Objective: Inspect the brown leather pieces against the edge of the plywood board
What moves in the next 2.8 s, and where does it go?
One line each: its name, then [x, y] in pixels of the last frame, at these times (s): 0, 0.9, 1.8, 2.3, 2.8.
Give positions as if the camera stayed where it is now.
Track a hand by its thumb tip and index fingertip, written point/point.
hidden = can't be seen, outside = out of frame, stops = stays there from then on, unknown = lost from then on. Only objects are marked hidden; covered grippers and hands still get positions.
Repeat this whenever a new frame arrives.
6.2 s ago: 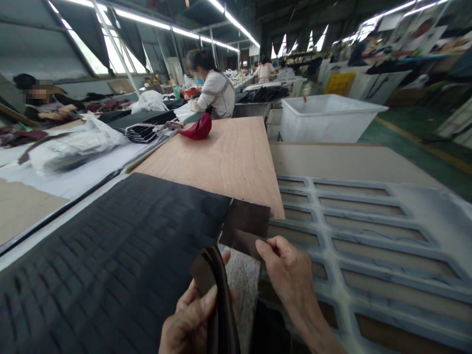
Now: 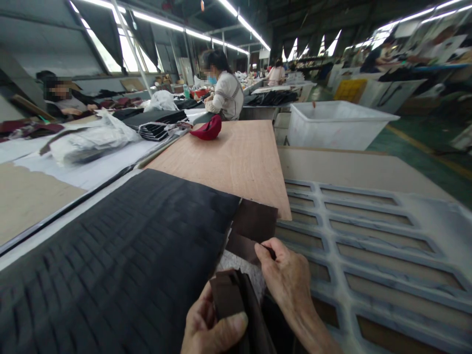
bundle of brown leather strips: [237, 310] [249, 299] [243, 311] [237, 314] [234, 323]
left hand: [246, 311]/[232, 276] [255, 280]/[234, 248] [243, 283]/[233, 269] [231, 298]/[215, 281] [227, 303]/[211, 287]
right hand: [261, 245]/[259, 252] [273, 249]/[270, 260] [279, 290]/[258, 301] unknown

